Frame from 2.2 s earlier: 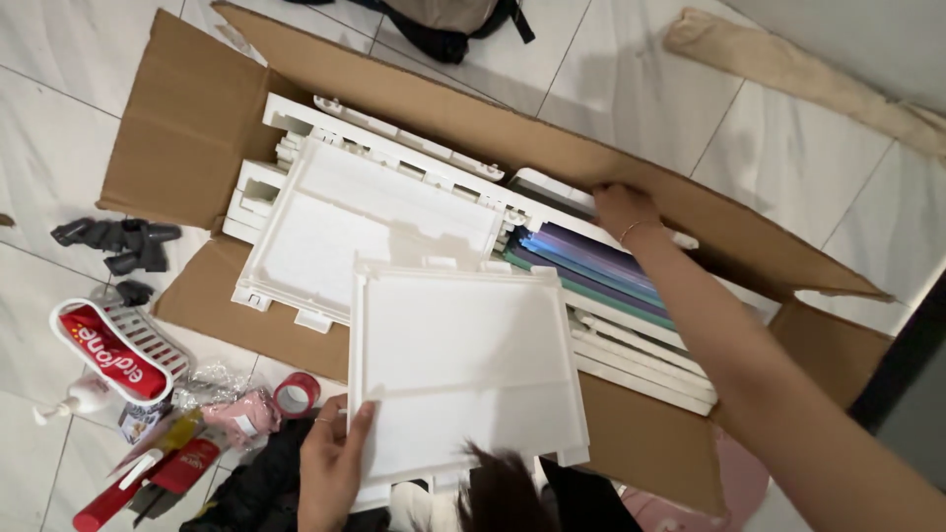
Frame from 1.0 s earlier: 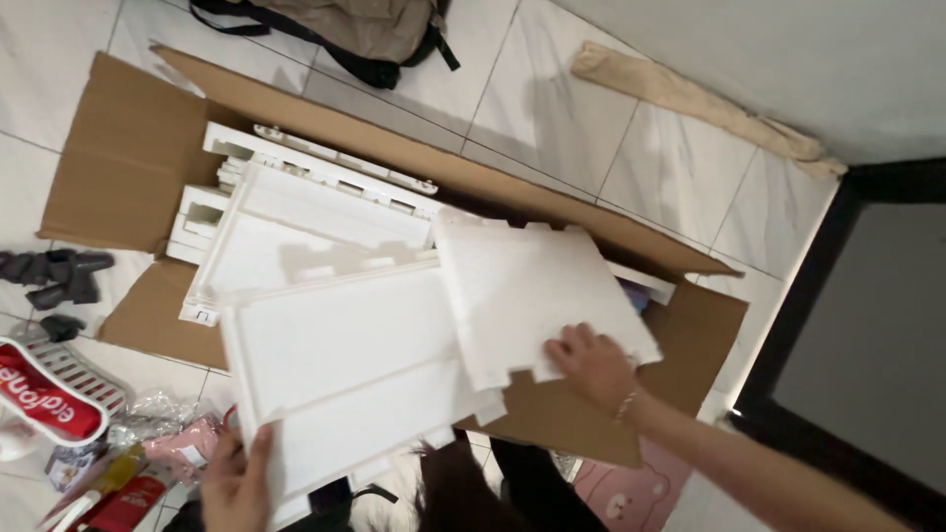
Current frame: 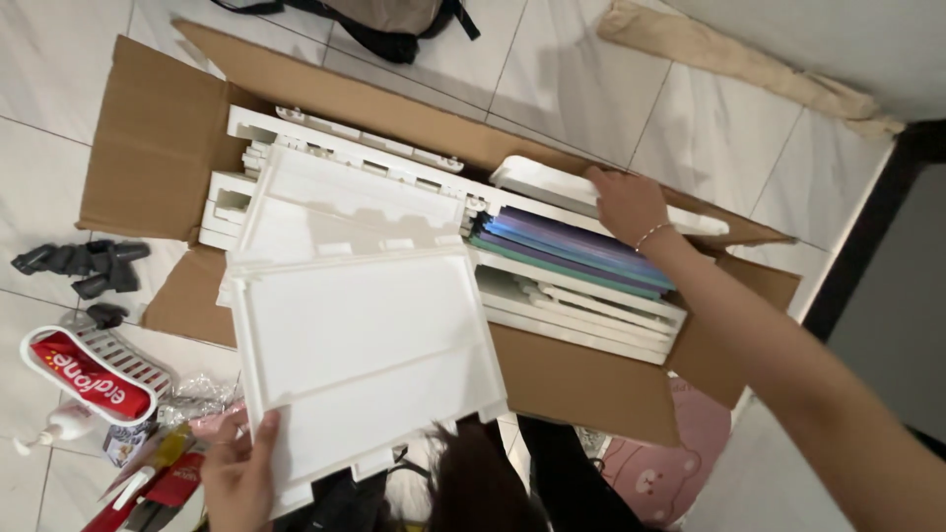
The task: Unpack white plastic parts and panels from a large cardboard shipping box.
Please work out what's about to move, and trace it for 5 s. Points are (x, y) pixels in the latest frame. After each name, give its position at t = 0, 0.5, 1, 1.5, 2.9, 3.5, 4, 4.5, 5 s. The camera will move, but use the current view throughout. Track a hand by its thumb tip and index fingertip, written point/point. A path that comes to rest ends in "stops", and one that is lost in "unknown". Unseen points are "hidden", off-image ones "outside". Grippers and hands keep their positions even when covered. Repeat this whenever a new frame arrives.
white ribbed plastic panel: (370, 372) (381, 370) (388, 360) (393, 364) (411, 340) (411, 350) (409, 350) (402, 350) (429, 349)
white textured plastic panel: (591, 194) (576, 188) (543, 183) (549, 177) (519, 191) stops
white scuffed plastic panel: (370, 140) (370, 140) (370, 140) (370, 140) (337, 127) (389, 43) (296, 101) (341, 133) (314, 135)
left hand: (270, 419)/(270, 415) (282, 416)/(283, 415) (284, 404)/(282, 399) (286, 413)/(279, 401) (314, 402)/(312, 394) (331, 439)/(329, 430) (331, 436)/(332, 432) (312, 438)/(313, 432) (333, 422)/(335, 415)
right hand: (600, 198)/(594, 180) (590, 193)/(577, 174) (536, 183)/(531, 175) (565, 186)/(546, 169) (365, 152)/(384, 141) outside (349, 107)/(368, 76) (378, 154)/(378, 139) (342, 145)/(347, 138)

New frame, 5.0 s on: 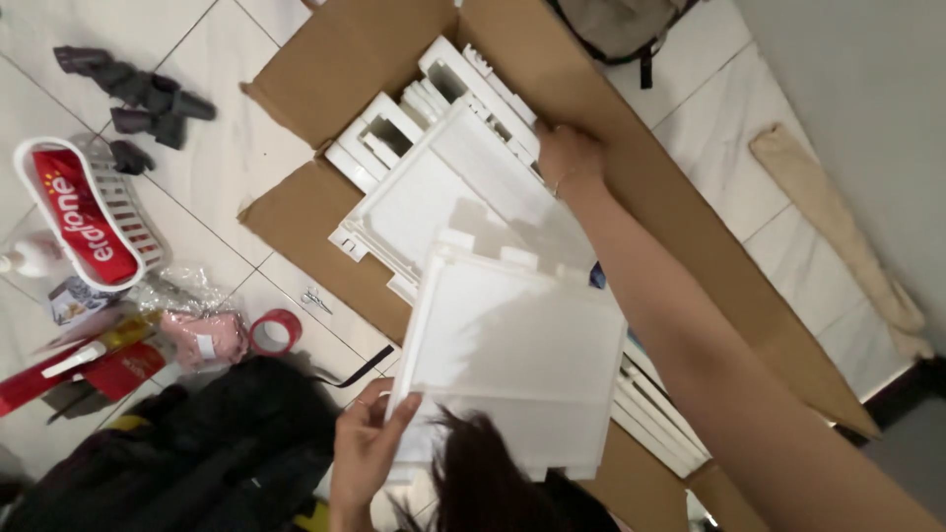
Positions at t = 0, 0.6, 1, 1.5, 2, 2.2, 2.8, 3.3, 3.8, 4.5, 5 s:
white ribbed plastic panel: (510, 366) (775, 430) (745, 431) (652, 401) (589, 315) (465, 214) (457, 179) (458, 167) stops
white ribbed plastic panel: (451, 199) (450, 206) (505, 271) hidden hidden hidden hidden hidden hidden hidden hidden
white scuffed plastic panel: (514, 106) (543, 138) (543, 138) (543, 138) (543, 138) hidden hidden hidden hidden hidden hidden
white textured plastic panel: hidden hidden hidden hidden hidden hidden (660, 412) (657, 457) (722, 449) (710, 335) (679, 409)
white textured plastic panel: hidden hidden hidden hidden hidden hidden hidden (651, 401) (610, 363) (537, 295) (523, 321)
left hand: (415, 399)/(413, 390) (406, 191)/(345, 164) (445, 250)/(424, 236) (585, 356)/(575, 350) (545, 310)/(503, 266) (401, 212)/(364, 213) (494, 231)/(498, 204) (545, 362)/(544, 347) (577, 331)/(592, 334) (496, 257)/(472, 231) (508, 282)/(478, 262)
right hand: (545, 135)/(545, 129) (873, 394)/(868, 416) (871, 390)/(852, 420) (682, 347)/(710, 344) (637, 279)/(666, 256) (683, 273)/(693, 265) (636, 416)/(637, 397) (653, 516)/(665, 496) (824, 508)/(835, 461) (845, 398)/(835, 387) (849, 461)/(803, 424)

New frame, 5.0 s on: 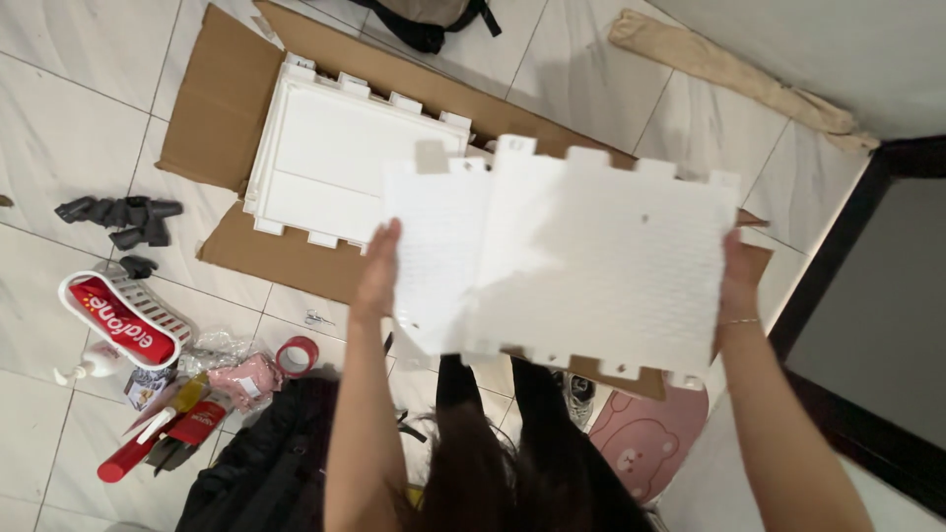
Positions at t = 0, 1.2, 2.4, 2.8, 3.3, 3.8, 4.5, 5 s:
white ribbed plastic panel: (352, 160) (352, 160) (352, 160) (352, 160) (352, 160) (352, 160) (365, 164) (668, 199)
white textured plastic panel: (603, 263) (620, 331) (576, 308) (578, 303) (570, 298) (564, 290) (591, 288) (591, 288)
white textured plastic panel: (436, 251) (613, 303) (582, 291) (579, 285) (573, 286) (565, 276) (573, 265) (573, 265)
left hand: (395, 222)/(385, 225) (521, 291)/(523, 267) (543, 286)/(525, 259) (537, 270)/(522, 251) (542, 277)/(521, 245) (522, 261)/(511, 237) (367, 232)/(355, 225) (559, 293)/(555, 283)
right hand: (738, 230)/(705, 223) (695, 367)/(718, 336) (634, 342)/(648, 298) (629, 305)/(641, 301) (636, 316)/(650, 300) (598, 300)/(603, 288) (422, 257)/(413, 223) (732, 278)/(760, 276)

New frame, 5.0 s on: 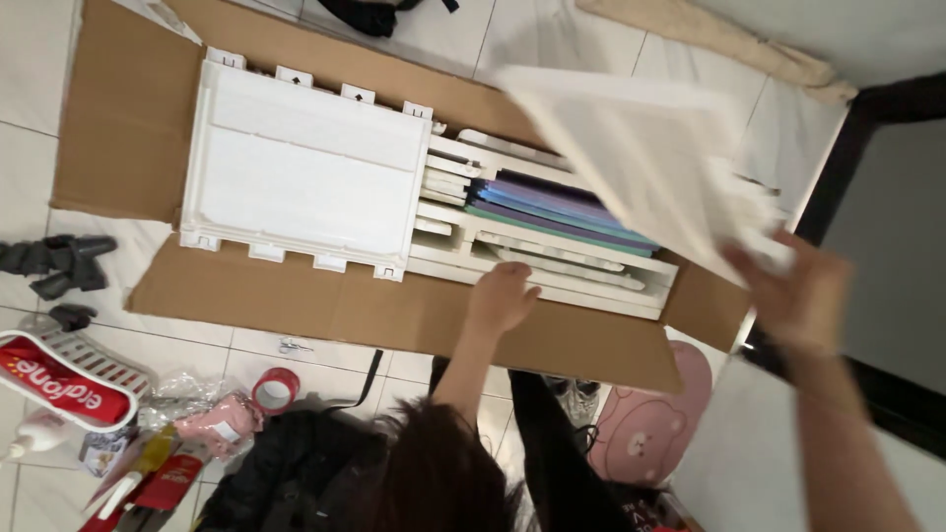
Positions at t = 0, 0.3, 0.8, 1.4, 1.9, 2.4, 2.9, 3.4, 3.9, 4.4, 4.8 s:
white ribbed plastic panel: (643, 166) (719, 236) (707, 262) (630, 283) (635, 284) (639, 283) (634, 271) (616, 275) (614, 275) (598, 262) (600, 267)
left hand: (534, 286)/(528, 275) (542, 258)/(543, 237) (536, 265)/(527, 233) (526, 261)/(506, 236) (498, 244)/(494, 244) (515, 245)/(503, 222) (502, 238)/(499, 240) (510, 251)/(498, 237) (514, 251)/(492, 246) (497, 241)/(491, 241) (540, 256)/(494, 239)
right hand: (725, 247)/(754, 240) (791, 308)/(815, 304) (794, 326)/(805, 313) (700, 329)/(706, 305) (687, 324)/(694, 304) (691, 324)/(698, 303) (693, 305)/(694, 284) (675, 318)/(684, 293) (673, 308)/(660, 286) (647, 282)/(638, 269) (652, 297)/(642, 280)

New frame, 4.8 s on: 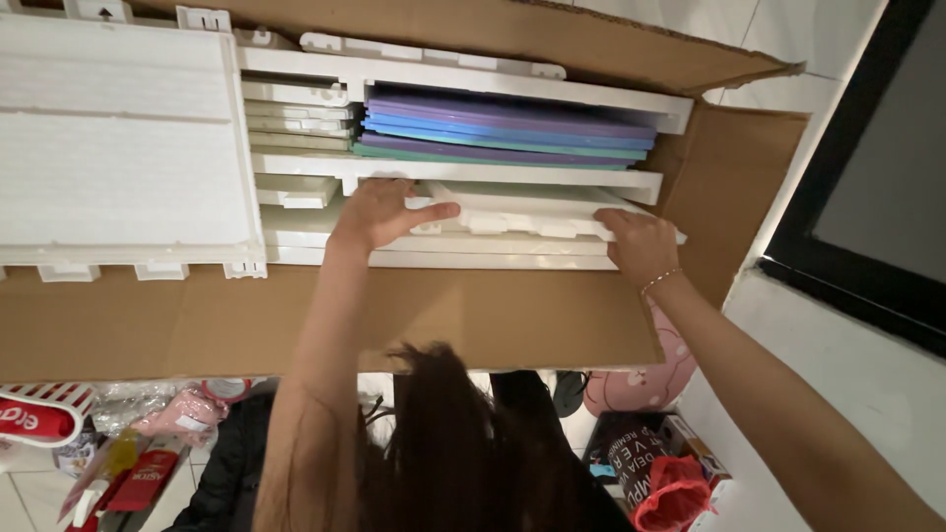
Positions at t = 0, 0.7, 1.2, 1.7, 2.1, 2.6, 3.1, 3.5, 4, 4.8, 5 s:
white ribbed plastic panel: (540, 214) (555, 229) (556, 222) (555, 220) (549, 222) (508, 212) (512, 209) (524, 206) (507, 213) (521, 209) (516, 208)
left hand: (453, 215)/(409, 196) (472, 245)/(417, 201) (468, 209)/(417, 194) (456, 207)/(434, 202) (445, 212)/(427, 212) (443, 231)/(402, 221) (435, 232)/(391, 187) (454, 243)/(415, 181) (438, 238)/(353, 197) (414, 229)/(374, 188) (423, 227)/(381, 191)
right hand: (615, 238)/(599, 219) (623, 262)/(606, 234) (626, 251)/(611, 225) (624, 244)/(613, 222) (618, 241)/(604, 217) (555, 219)/(545, 211) (579, 228)/(579, 209) (610, 174)/(611, 163) (576, 230)/(606, 207) (582, 225)/(595, 212) (581, 231)/(613, 207)

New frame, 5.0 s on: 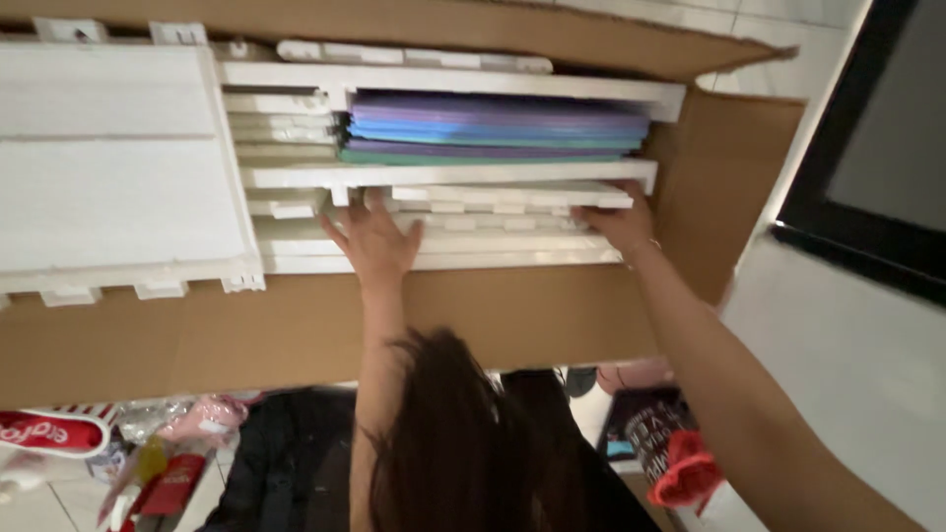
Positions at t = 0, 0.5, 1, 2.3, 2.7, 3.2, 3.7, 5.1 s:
white ribbed plastic panel: (106, 166) (106, 166) (106, 166) (106, 166) (62, 188) (36, 199) outside (94, 266)
left hand: (416, 223)/(370, 190) (410, 188)/(385, 189) (417, 187)/(398, 189) (408, 211)/(388, 203) (189, 283)/(144, 304) (150, 277)/(157, 267) (136, 267)/(104, 234) (54, 216)/(48, 213)
right hand: (580, 216)/(613, 189) (607, 189)/(594, 193) (622, 151)/(608, 182) (634, 196)/(642, 155) (606, 196)/(608, 151) (214, 299)/(147, 244) (144, 181)/(130, 83) (234, 295)/(186, 254)

